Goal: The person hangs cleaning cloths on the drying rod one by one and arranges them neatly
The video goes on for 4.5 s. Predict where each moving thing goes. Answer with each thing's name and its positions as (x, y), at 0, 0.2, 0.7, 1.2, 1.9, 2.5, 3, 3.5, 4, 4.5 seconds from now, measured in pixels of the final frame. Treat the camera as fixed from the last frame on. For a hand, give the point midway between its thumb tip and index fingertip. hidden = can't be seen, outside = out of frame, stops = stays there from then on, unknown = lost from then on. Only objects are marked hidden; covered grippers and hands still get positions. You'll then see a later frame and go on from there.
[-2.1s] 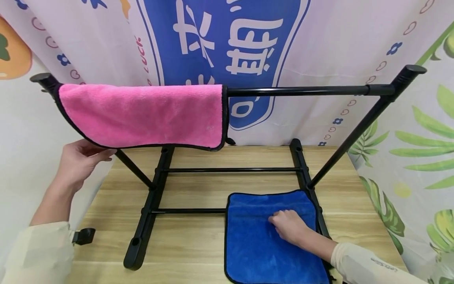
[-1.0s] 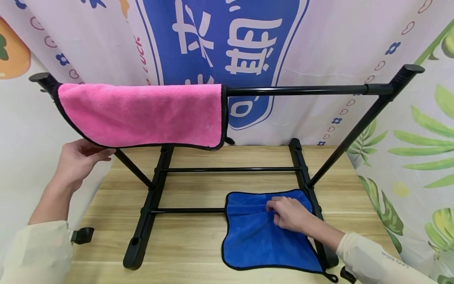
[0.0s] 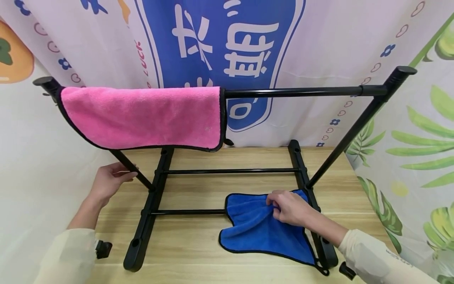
blue cleaning cloth: (270, 226) (270, 224) (272, 220) (270, 210) (274, 202) (279, 174) (281, 152) (302, 126) stops
left hand: (130, 170) (130, 170) (130, 170) (130, 170) (130, 170) (130, 170) (130, 170) (138, 193) (202, 183) (241, 140)
right hand: (265, 208) (267, 206) (269, 201) (270, 192) (273, 179) (283, 149) (301, 120) (323, 90) (321, 87) (320, 85)

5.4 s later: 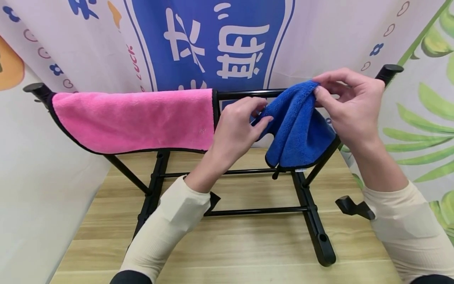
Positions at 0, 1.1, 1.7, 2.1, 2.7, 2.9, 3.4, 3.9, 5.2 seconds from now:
blue cleaning cloth: (297, 126) (290, 119) (286, 114) (288, 111) (291, 96) (289, 99) (291, 105) (291, 109) (294, 111)
left hand: (264, 111) (261, 80) (259, 71) (249, 68) (237, 62) (236, 63) (236, 76) (240, 95) (220, 83)
right hand: (309, 84) (308, 84) (299, 122) (319, 125) (351, 88) (352, 83) (350, 81) (350, 79) (364, 77)

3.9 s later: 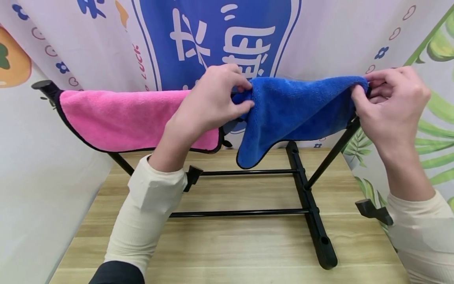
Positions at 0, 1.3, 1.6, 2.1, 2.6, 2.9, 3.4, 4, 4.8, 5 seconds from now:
blue cleaning cloth: (297, 110) (300, 112) (302, 119) (299, 123) (299, 128) (300, 128) (297, 128) (288, 132) (290, 132) (293, 128)
left hand: (245, 96) (227, 83) (235, 91) (236, 100) (246, 101) (245, 97) (243, 85) (231, 85) (222, 79) (218, 77)
right hand: (355, 82) (370, 80) (365, 83) (363, 83) (359, 83) (353, 80) (360, 78) (354, 90) (339, 134) (340, 118)

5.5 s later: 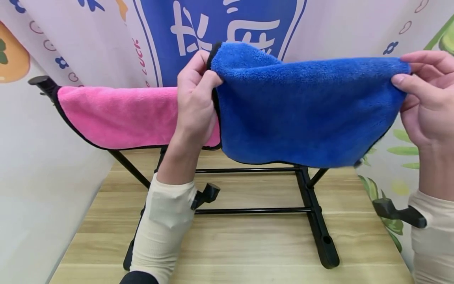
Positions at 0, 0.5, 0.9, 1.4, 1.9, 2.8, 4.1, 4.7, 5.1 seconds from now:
blue cleaning cloth: (304, 109) (306, 99) (302, 111) (299, 115) (301, 116) (302, 115) (305, 116) stops
left hand: (215, 71) (221, 62) (223, 62) (227, 74) (227, 84) (221, 103) (224, 85) (225, 97) (217, 82)
right hand: (390, 67) (389, 51) (367, 62) (366, 71) (367, 84) (373, 97) (386, 81) (384, 92) (392, 76)

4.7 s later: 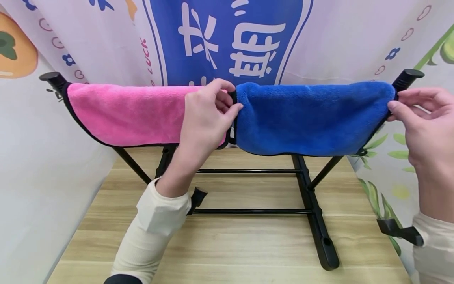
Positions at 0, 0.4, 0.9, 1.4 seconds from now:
left hand: (231, 98) (225, 84) (226, 88) (226, 90)
right hand: (387, 97) (395, 82) (390, 87) (389, 91)

